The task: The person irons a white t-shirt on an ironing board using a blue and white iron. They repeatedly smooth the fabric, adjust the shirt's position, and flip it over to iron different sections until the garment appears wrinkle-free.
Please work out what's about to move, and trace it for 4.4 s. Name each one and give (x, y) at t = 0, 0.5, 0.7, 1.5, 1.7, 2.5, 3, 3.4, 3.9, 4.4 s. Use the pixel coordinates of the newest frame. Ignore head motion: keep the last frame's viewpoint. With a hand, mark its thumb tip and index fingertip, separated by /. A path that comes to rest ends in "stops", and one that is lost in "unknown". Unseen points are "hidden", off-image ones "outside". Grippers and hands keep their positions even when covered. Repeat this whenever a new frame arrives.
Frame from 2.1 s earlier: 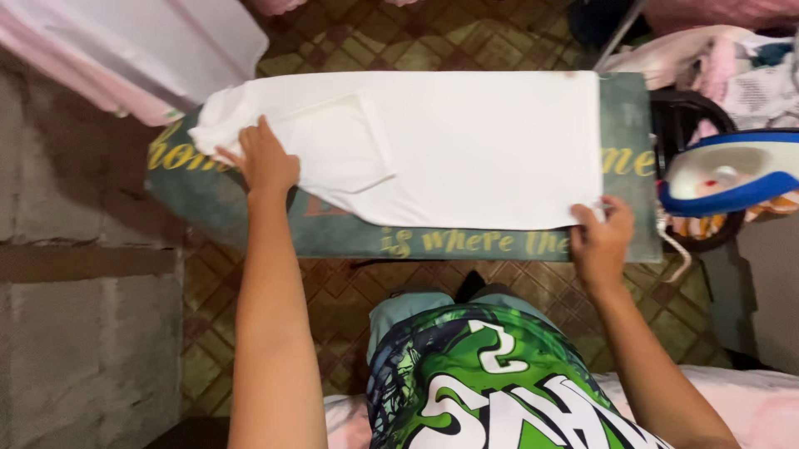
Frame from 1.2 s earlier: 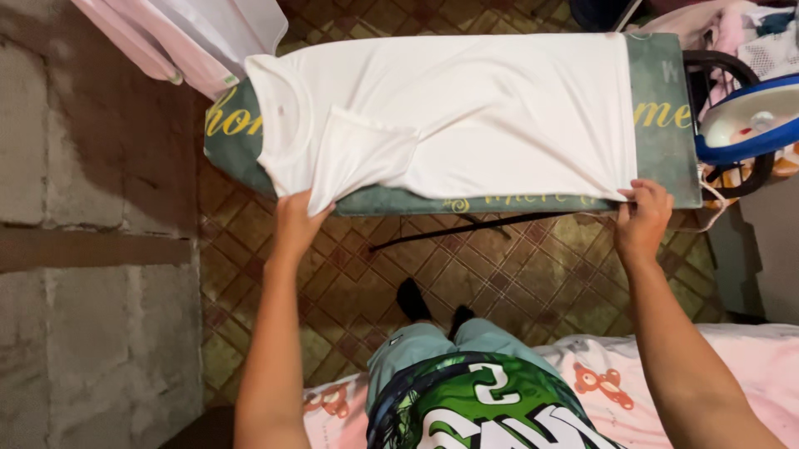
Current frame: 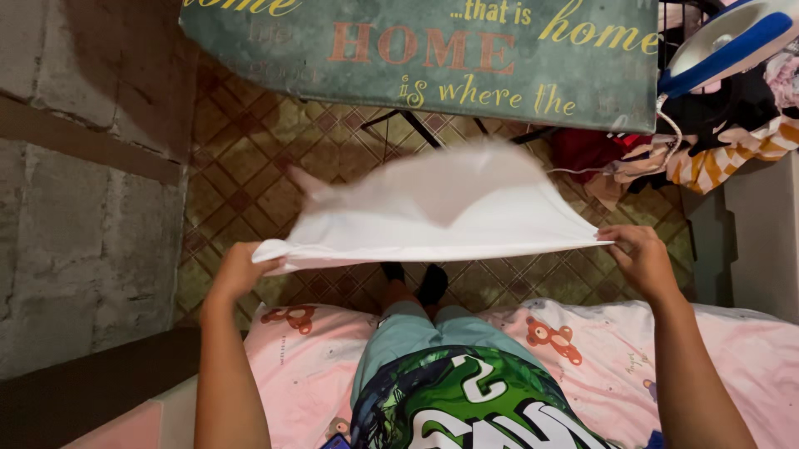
white t-shirt: (437, 218) (426, 252) (415, 217) (404, 40) (411, 60) (420, 83) (407, 85) (418, 67) (426, 76) (416, 64)
left hand: (281, 262)/(279, 252) (219, 203)/(226, 196) (176, 155)/(186, 144) outside outside outside (197, 32)/(180, 25) (220, 4)/(204, 5) (221, 79)/(169, 69) (220, 135)/(220, 132)
right hand: (608, 250)/(603, 238) (642, 230)/(646, 223) (665, 186)/(670, 183) (660, 18)/(672, 11) (633, 13)/(641, 10) outside (590, 109)/(620, 118) (594, 148)/(606, 163) (609, 159)/(609, 165) (613, 146)/(616, 151)

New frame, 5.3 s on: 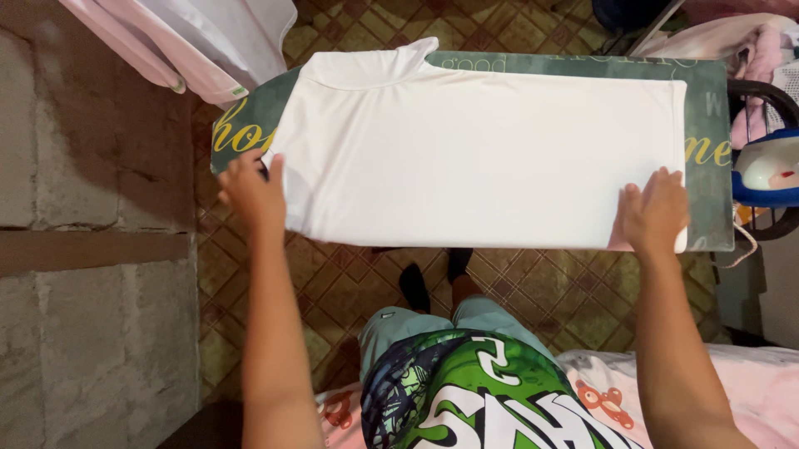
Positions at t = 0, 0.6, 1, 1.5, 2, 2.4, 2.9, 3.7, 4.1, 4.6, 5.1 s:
white t-shirt: (474, 156) (479, 163) (476, 162) (447, 165) (447, 165) (447, 165) (447, 165) (506, 156) (488, 147) (481, 140) (477, 136)
blue and white iron: (768, 168) (768, 168) (768, 168) (768, 168) outside outside (724, 152) (371, 188) (331, 159) (336, 167) (372, 166)
left hand: (280, 160)/(261, 156) (340, 152)/(321, 120) (477, 173)/(460, 128) (610, 159)/(601, 112) (656, 139)/(652, 97) (647, 150)/(657, 117) (490, 165)/(489, 149) (286, 158)/(281, 164) (280, 154)/(276, 160) stops
right hand: (632, 188)/(668, 173) (636, 182)/(681, 170) (614, 139)/(652, 111) (703, 224)/(731, 203) (773, 186)/outside outside (739, 162)/(737, 160) (343, 160)/(336, 136) (293, 131)/(285, 113) (297, 137)/(288, 116) (348, 138)/(340, 121)

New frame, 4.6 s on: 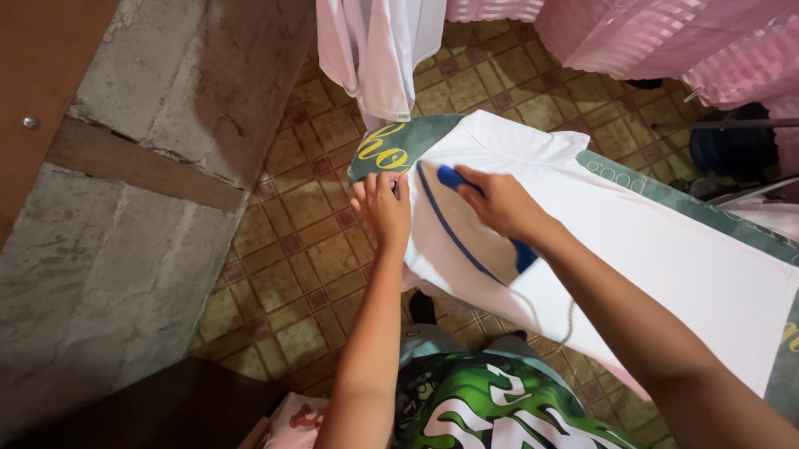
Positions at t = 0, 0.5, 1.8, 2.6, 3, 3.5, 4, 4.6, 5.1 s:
white t-shirt: (599, 249) (599, 246) (598, 252) (574, 268) stops
blue and white iron: (472, 224) (499, 234) (527, 215) (568, 262) (564, 238) (573, 244) (581, 259) (602, 285) (603, 279)
left hand: (406, 176)/(397, 180) (404, 177)/(398, 181) (401, 177)/(394, 178) (446, 201)/(435, 168) (444, 198)/(435, 169) (444, 199)/(434, 168) (444, 200)/(434, 169) (443, 198)/(435, 168) (538, 222)/(541, 188)
right hand: (454, 185)/(450, 161) (492, 202)/(486, 181) (521, 177)/(518, 156) (581, 228)/(577, 206) (586, 201)/(585, 183) (597, 204)/(598, 187) (605, 223)/(605, 206) (629, 251)/(625, 231) (636, 248)/(632, 227)

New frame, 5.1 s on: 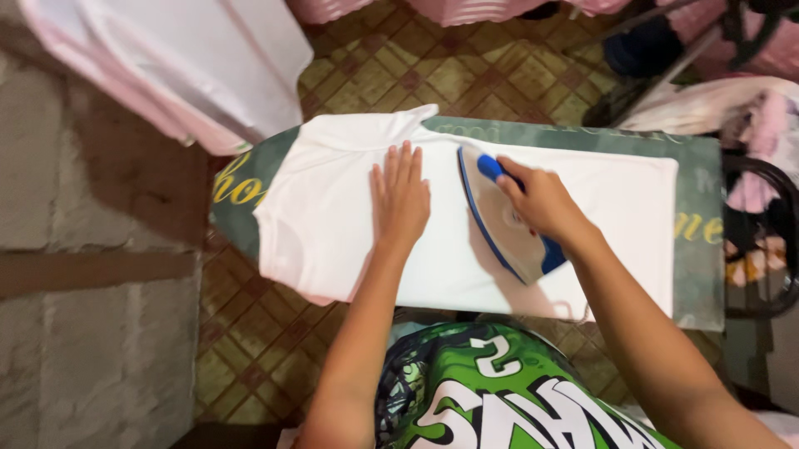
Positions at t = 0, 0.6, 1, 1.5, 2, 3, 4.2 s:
white t-shirt: (462, 222) (462, 222) (462, 222) (462, 222) (462, 222) (462, 222) (429, 236)
blue and white iron: (508, 216) (507, 195) (584, 240) (527, 183) (587, 215) (614, 211) (630, 252)
left hand: (426, 187)/(414, 154) (433, 180)/(417, 145) (432, 181)/(417, 145) (434, 174)/(419, 137) (431, 176)/(425, 139) (487, 181)/(478, 151) (617, 177)/(621, 171)
right hand: (500, 181)/(496, 160) (497, 158)/(490, 140) (581, 204)/(576, 181) (513, 147)/(507, 126) (587, 175)/(580, 157) (609, 170)/(609, 146) (635, 216)/(629, 200)

